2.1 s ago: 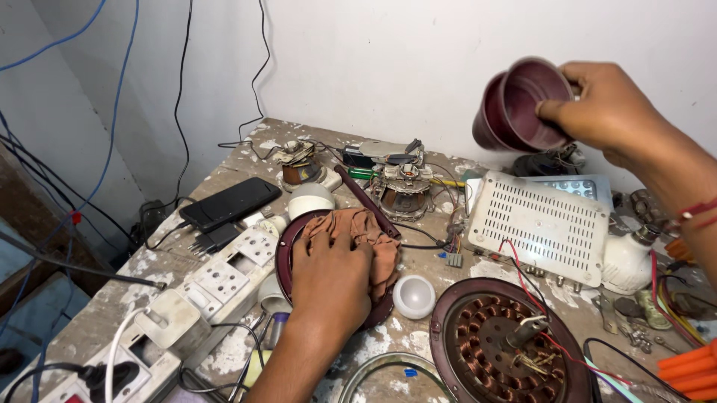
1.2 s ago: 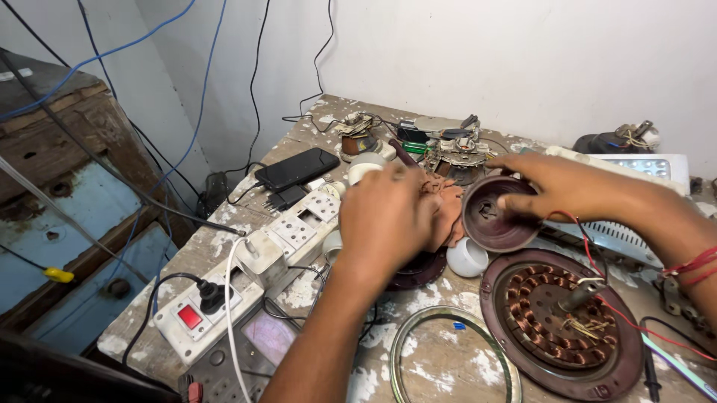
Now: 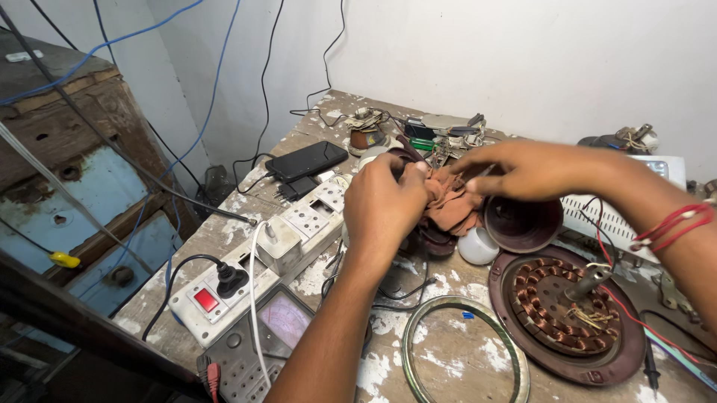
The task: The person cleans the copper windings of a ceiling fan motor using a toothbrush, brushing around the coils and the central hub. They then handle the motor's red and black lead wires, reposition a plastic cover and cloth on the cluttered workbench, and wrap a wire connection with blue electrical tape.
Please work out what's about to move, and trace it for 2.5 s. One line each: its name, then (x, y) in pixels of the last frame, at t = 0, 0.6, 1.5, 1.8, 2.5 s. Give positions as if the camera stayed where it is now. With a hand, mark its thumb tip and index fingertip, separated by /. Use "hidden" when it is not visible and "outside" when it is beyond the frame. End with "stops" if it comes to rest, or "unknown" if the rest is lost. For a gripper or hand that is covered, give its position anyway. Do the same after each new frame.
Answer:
cream vented set-top box: (611, 222) (600, 198) (694, 99) (611, 133) (545, 125)
maroon fan motor cover with bearing: (414, 207) (419, 210) (420, 204) (422, 201) (426, 190)
left hand: (421, 163)/(404, 172) (433, 183)/(406, 181) (445, 189)/(416, 176) (456, 196)/(428, 174) (463, 193)/(435, 169)
right hand: (469, 189)/(451, 166) (618, 250)/(655, 168) (683, 156)/outside (611, 178)/(658, 125) (554, 142)/(574, 124)

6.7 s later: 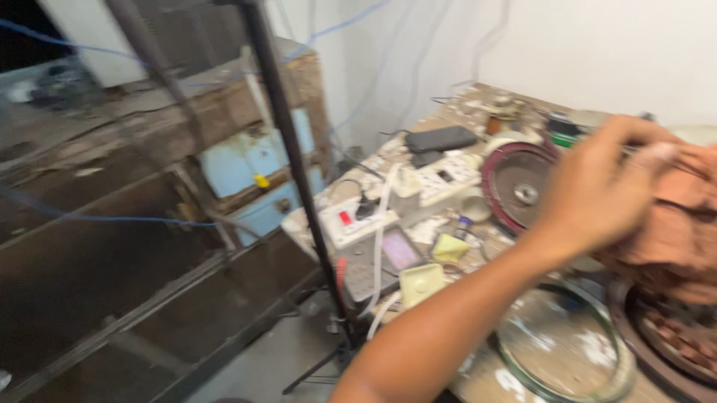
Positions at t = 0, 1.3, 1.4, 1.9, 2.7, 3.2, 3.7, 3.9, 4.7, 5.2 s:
orange-brown cloth: (672, 218) (573, 186) (575, 196) (651, 239) (661, 238) stops
left hand: (663, 147)/(657, 148) (666, 146)/(654, 138) (688, 153)/(664, 142) outside outside outside outside outside outside outside

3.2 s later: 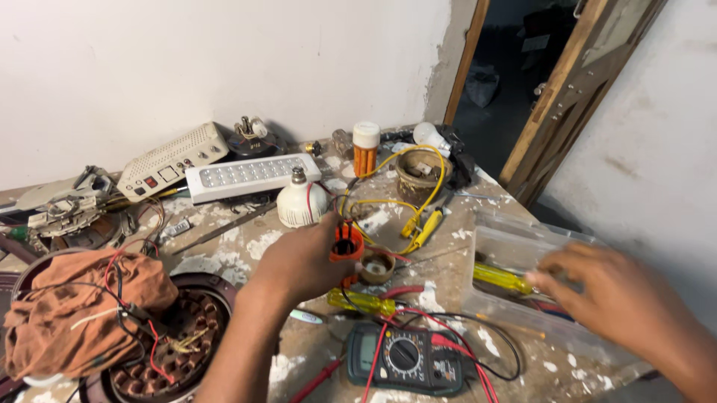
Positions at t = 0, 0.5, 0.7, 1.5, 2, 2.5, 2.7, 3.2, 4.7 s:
white rectangular LED lamp: (253, 176) (253, 176) (253, 176) (253, 176) (253, 176) (253, 176) (253, 176) (257, 163) (310, 150)
yellow cable with plug: (412, 199) (389, 183) (387, 183) (373, 169) (366, 166) (276, 151) stops
dirty round tin pot: (422, 177) (413, 170) (416, 175) (432, 166) (414, 187) (420, 189) stops
clear plastic tool box: (543, 289) (483, 263) stops
left hand: (352, 271)/(336, 233) (327, 243)/(315, 213) (314, 243)/(303, 213) (303, 247)/(294, 217) (309, 246)/(303, 214) (294, 176)/(274, 179) (301, 184)/(252, 163) (315, 190)/(271, 170) (314, 199)/(268, 175)
right hand: (533, 281)/(549, 275) (411, 186)/(420, 159) (422, 178)/(429, 178) (434, 166)/(438, 163) (419, 189)/(423, 184) (408, 108)/(427, 102) (326, 123)/(333, 111) (255, 171)/(244, 146) (295, 157)/(324, 144)

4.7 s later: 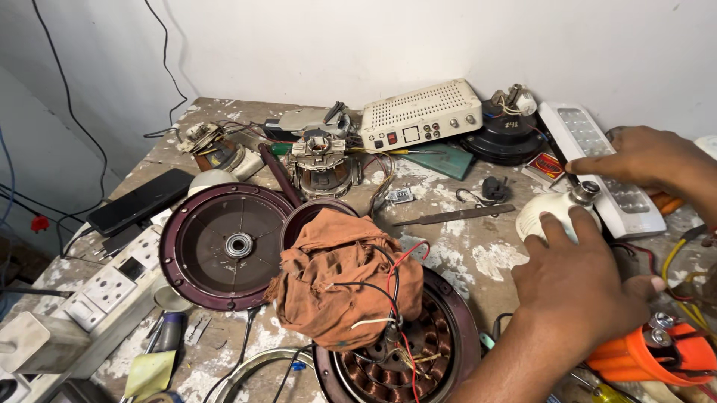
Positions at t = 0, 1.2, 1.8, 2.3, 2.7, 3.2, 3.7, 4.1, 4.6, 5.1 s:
white rectangular LED lamp: (599, 168) (570, 201) stops
blue electrical tape roll: hidden outside outside outside outside (222, 388) (299, 390) outside outside outside
left hand: (660, 294)/(564, 210) (673, 308)/(659, 262) outside outside outside outside outside/(204, 359) outside outside outside
right hand: (570, 172)/(620, 162) outside outside outside outside outside outside outside outside outside

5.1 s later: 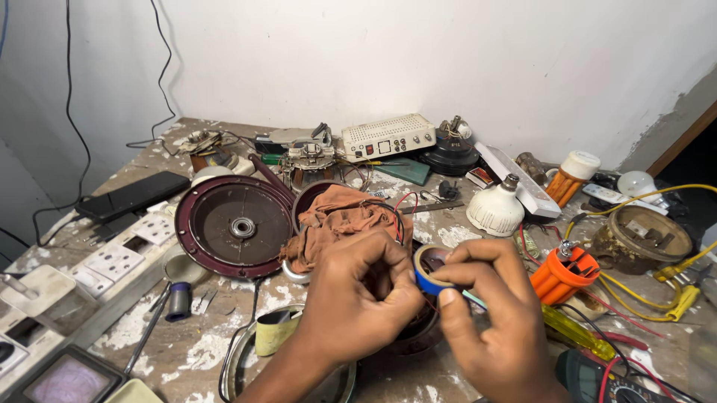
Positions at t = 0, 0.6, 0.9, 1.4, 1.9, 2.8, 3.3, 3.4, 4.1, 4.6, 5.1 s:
blue electrical tape roll: (437, 271) (437, 263) (410, 285) (435, 292) (435, 283) (464, 258) (441, 284) (435, 284) (432, 256) (434, 233) (443, 234)
red and black motor lead wires: (398, 218) (398, 218) (398, 218) (398, 218) (398, 218) (398, 218) (393, 246) (394, 243) (398, 235) (396, 228) (402, 227)
left hand: (410, 283)/(398, 281) (319, 252)/(319, 264) (376, 270)/(389, 249) (412, 284)/(422, 271) (392, 266)/(395, 265) (376, 240)/(357, 260) (361, 269)/(358, 254) (370, 261)/(369, 244) (384, 239)/(388, 237) (380, 258)/(388, 232) (295, 200)/(296, 194)
right hand: (447, 293)/(442, 276) (481, 264)/(458, 261) (442, 277)/(428, 286) (464, 263)/(443, 279) (452, 265)/(433, 259) (448, 263)/(457, 265) (404, 295)/(423, 276) (399, 294)/(408, 278) (397, 264)/(395, 252) (399, 239)/(398, 229) (413, 243)/(412, 234)

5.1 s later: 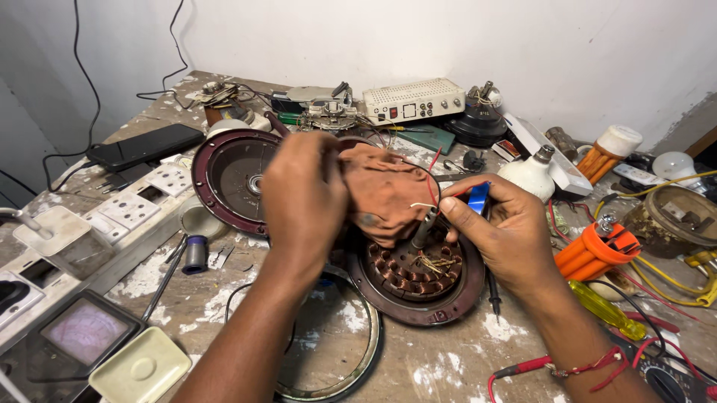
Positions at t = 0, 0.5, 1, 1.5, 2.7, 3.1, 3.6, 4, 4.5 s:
orange-brown cloth: (381, 193) (381, 193) (323, 142) (197, 168) (216, 183) stops
blue electrical tape roll: (479, 200) (481, 199) (481, 201) (479, 203) (448, 204) (484, 222) (471, 225) (463, 203) (453, 203)
red and black motor lead wires: (435, 190) (436, 187) (435, 188) (435, 189) (411, 187) (398, 177) (394, 173) (406, 178) (425, 182)
left hand: (327, 151)/(328, 144) (309, 143)/(279, 131) (264, 139)/(262, 124) (279, 138)/(241, 116) (415, 218)/(410, 211) (409, 192)/(402, 194) (412, 190)/(408, 192) (419, 191)/(415, 187) (422, 187)/(418, 187)
right hand: (449, 205)/(448, 196) (449, 206)/(448, 196) (448, 206)/(447, 198) (448, 208)/(446, 200) (422, 200)/(433, 179) (467, 202)/(468, 199) (470, 223)/(465, 209) (446, 209)/(453, 205) (433, 209)/(443, 192)

